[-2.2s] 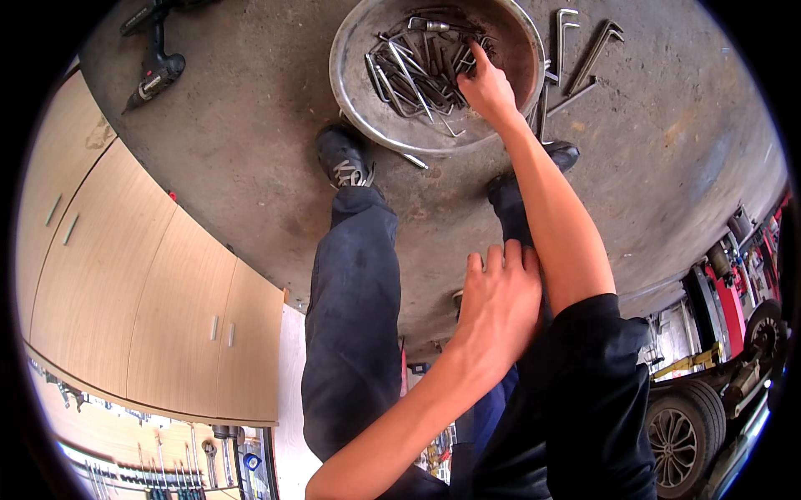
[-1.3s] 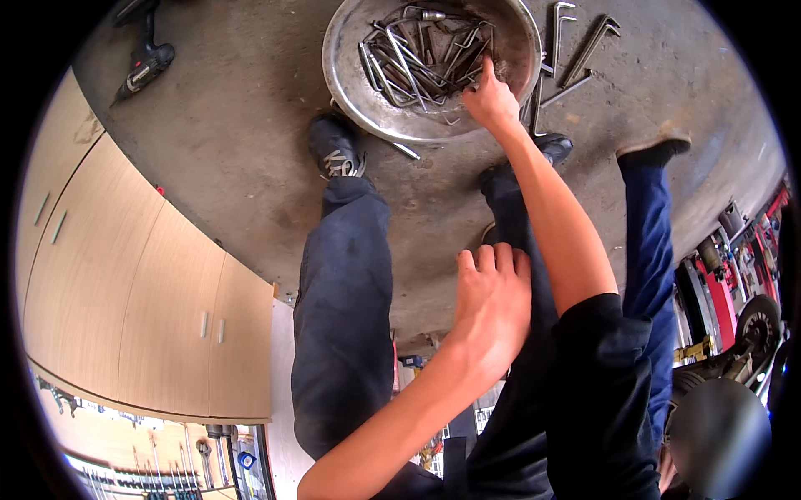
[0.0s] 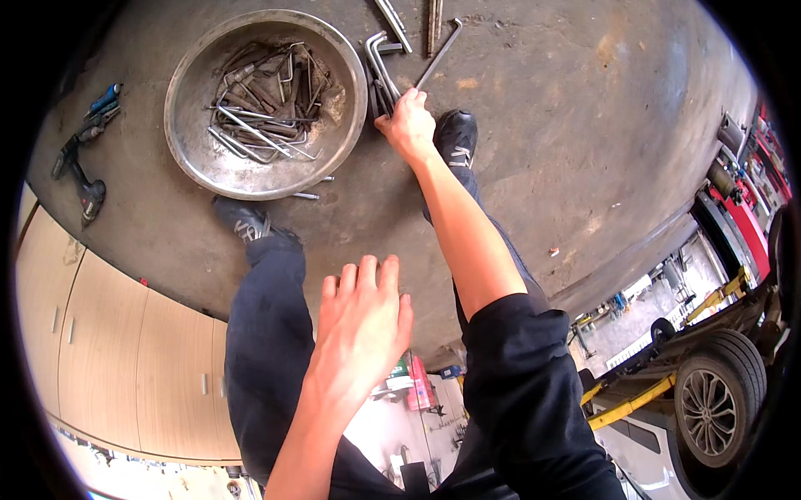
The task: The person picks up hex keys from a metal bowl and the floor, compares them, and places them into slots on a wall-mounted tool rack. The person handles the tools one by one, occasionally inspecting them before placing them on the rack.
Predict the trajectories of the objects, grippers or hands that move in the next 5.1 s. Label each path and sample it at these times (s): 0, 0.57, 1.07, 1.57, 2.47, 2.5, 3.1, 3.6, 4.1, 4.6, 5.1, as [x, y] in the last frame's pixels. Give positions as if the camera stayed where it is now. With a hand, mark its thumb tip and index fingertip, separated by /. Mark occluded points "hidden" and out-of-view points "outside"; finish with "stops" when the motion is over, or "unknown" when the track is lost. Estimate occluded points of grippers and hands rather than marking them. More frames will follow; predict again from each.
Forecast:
large silver hex key: [383, 70] [406, 74] [497, 287] hidden outside outside hidden hidden hidden hidden hidden
left hand: [401, 297]/[387, 263] [441, 284]/[424, 253] [409, 307]/[408, 287] outside outside outside outside unknown
right hand: [385, 120]/[408, 102] [425, 112]/[433, 109] [528, 196]/[496, 207] outside unknown

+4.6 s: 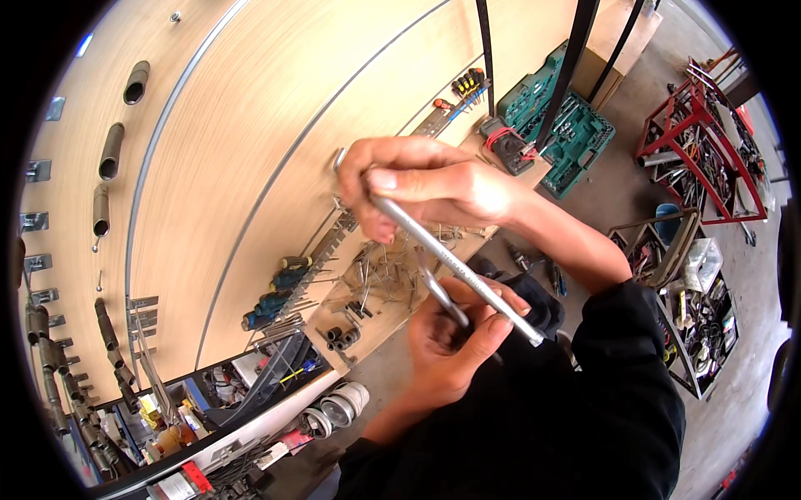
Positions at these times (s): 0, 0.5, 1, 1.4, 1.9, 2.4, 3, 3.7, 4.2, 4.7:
large silver hex key: [452, 309] [459, 318] [458, 327] [453, 322] [444, 315] [468, 292] [418, 302] [413, 317] [415, 324] [416, 326]
long silver hex key: [451, 262] [452, 304] [448, 317] [433, 308] [410, 292] [474, 230] [446, 94] [418, 106] stops
left hand: [501, 322]/[491, 299] [510, 301]/[482, 288] [506, 305]/[480, 288] [498, 297]/[471, 287] [487, 289]/[463, 278] [480, 259]/[488, 251] [387, 270]/[420, 268] [383, 293]/[408, 288] [386, 300]/[409, 296] [388, 300]/[410, 297]
right hand: [377, 176]/[352, 209] [323, 330]/[337, 355] [336, 356]/[333, 378] [325, 345]/[341, 365] [315, 325]/[328, 352] [427, 178]/[447, 190] [446, 91]/[457, 92] [418, 99]/[431, 93] [418, 106]/[429, 101] [417, 109]/[427, 106]

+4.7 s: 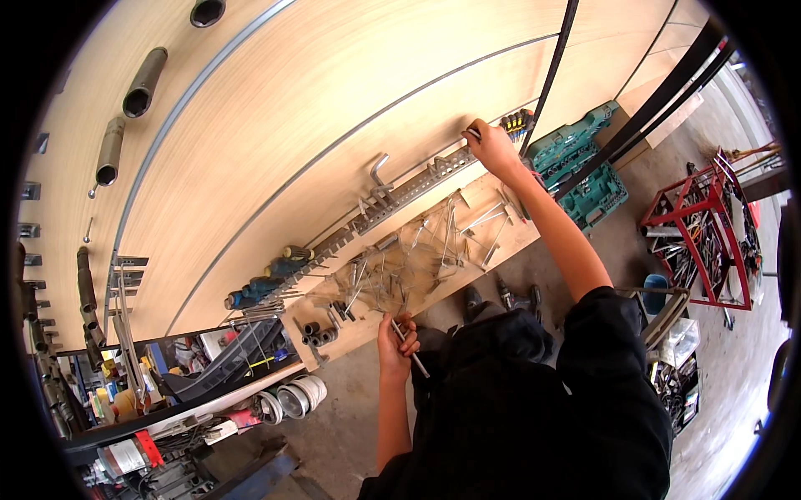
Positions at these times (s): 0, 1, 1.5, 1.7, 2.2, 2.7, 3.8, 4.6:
large silver hex key: [407, 345] [406, 348] [410, 346] [409, 333] [402, 362] [413, 373] [408, 386] [415, 389]
medium silver hex key: [438, 165] [435, 163] [441, 169] [450, 254] [458, 301] [440, 321] [413, 351] [422, 356]
left hand: [385, 313]/[408, 315] [387, 318]/[406, 320] [393, 315]/[411, 320] [393, 315]/[418, 316] [448, 368]/[430, 357] [471, 377]/[449, 364] [469, 378]/[444, 374] [469, 380]/[444, 377]
right hand: [464, 133]/[473, 133] [437, 165]/[436, 158] [467, 153]/[455, 147] [483, 218]/[464, 217] [472, 229]/[460, 255] [406, 250]/[395, 286] [342, 295]/[345, 339] [348, 298]/[353, 335]

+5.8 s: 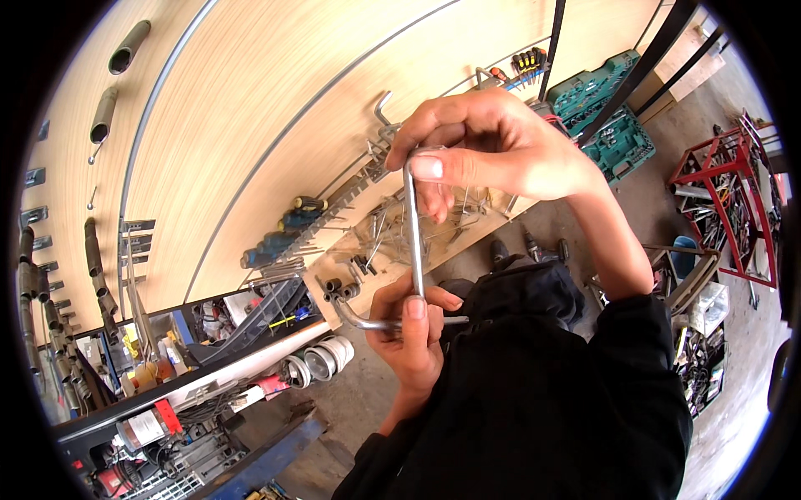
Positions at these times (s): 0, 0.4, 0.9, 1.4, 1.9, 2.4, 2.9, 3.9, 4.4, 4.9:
large silver hex key: [392, 325] [420, 281] [421, 280] [420, 288] [421, 289] [426, 287] [434, 277] [439, 263] [456, 280] [460, 287]
long silver hex key: [479, 76] [479, 76] [479, 76] [479, 76] [479, 76] [479, 76] [481, 76] [492, 198] [475, 204] [467, 228]
medium silver hex key: [413, 231] [478, 226] [481, 92] [465, 93] [452, 97] stops
left hand: [415, 303]/[412, 272] [440, 270]/[450, 258] [430, 275]/[444, 274] [428, 282]/[444, 281] [430, 281]/[447, 281] [434, 278]/[451, 280] [445, 275]/[457, 275] [469, 266]/[491, 253] [492, 285]/[503, 263] [507, 283]/[507, 254]
right hand: [422, 167]/[401, 173] [501, 188]/[491, 200] [485, 93]/[484, 93] [470, 90]/[471, 91] [452, 91]/[457, 89] [456, 105]/[464, 96] [480, 80]/[486, 79] [530, 153]/[500, 170] [479, 147]/[447, 163] [412, 175]/[392, 201]

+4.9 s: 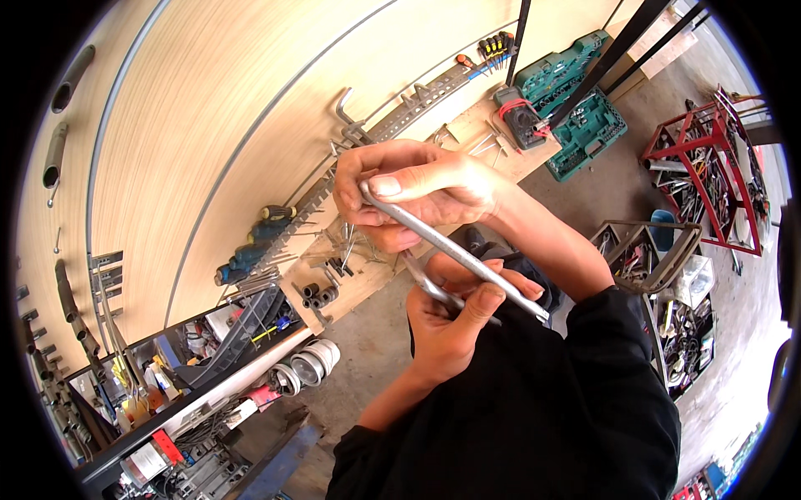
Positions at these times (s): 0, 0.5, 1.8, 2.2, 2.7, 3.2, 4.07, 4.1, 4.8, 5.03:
large silver hex key: [443, 296] [435, 309] [401, 310] [377, 334] [379, 332] [377, 324] [309, 282] [306, 284] [252, 358] [247, 356]
long silver hex key: [451, 249] [442, 271] [516, 54] [482, 53] [443, 57] [451, 62] [445, 69] stops
left hand: [493, 288]/[491, 256] [494, 291]/[482, 254] [393, 279]/[415, 269] [355, 310]/[375, 300] [358, 309]/[379, 300] [357, 303]/[380, 295] [246, 285]/[259, 235] [243, 290]/[255, 240] [209, 369]/[197, 329] [205, 372]/[194, 328]
right hand: [381, 182]/[361, 212] [344, 242]/[348, 275] [526, 28]/[522, 30] [480, 46]/[486, 44] [440, 43]/[447, 37] [449, 58]/[458, 54] [393, 263]/[402, 296] [392, 263]/[403, 297] [304, 335]/[344, 349] [297, 329]/[338, 345]

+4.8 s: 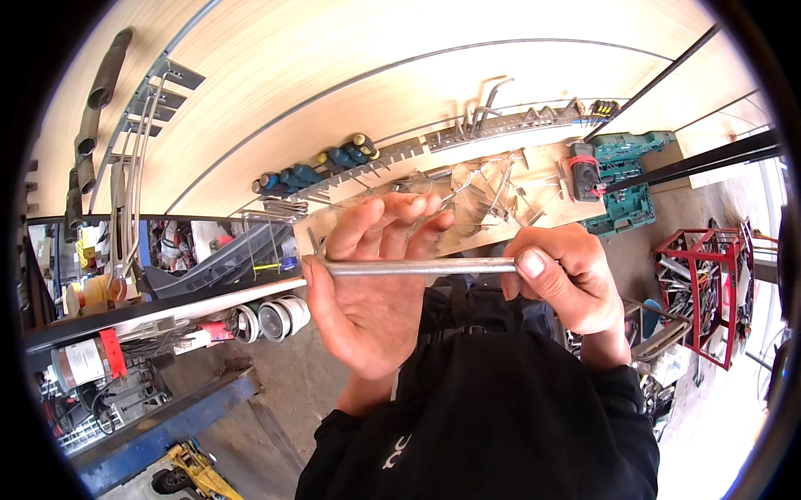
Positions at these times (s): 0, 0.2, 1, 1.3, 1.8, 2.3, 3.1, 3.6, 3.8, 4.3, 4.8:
large silver hex key: [416, 266] [416, 261] [421, 259] [414, 267] [418, 266] [432, 257] [489, 258] [565, 209] [584, 202] [597, 193] [605, 213]
left hand: [300, 265]/[359, 194] [290, 266]/[358, 190] [291, 268]/[370, 187] [288, 276]/[365, 199] [306, 276]/[375, 199] [332, 269]/[389, 191] [500, 234]/[521, 208] [570, 193]/[579, 180] [589, 180]/[596, 169] [604, 179]/[604, 169] [566, 110]/[574, 101]
right hand: [517, 257]/[516, 290] [518, 248]/[518, 284] [526, 244]/[523, 278] [514, 259]/[515, 275] [501, 270]/[506, 258] [506, 265]/[509, 249] [489, 283]/[480, 277] [555, 230]/[545, 229] [576, 222]/[567, 220] [591, 202]/[582, 199] [605, 204]/[596, 201]

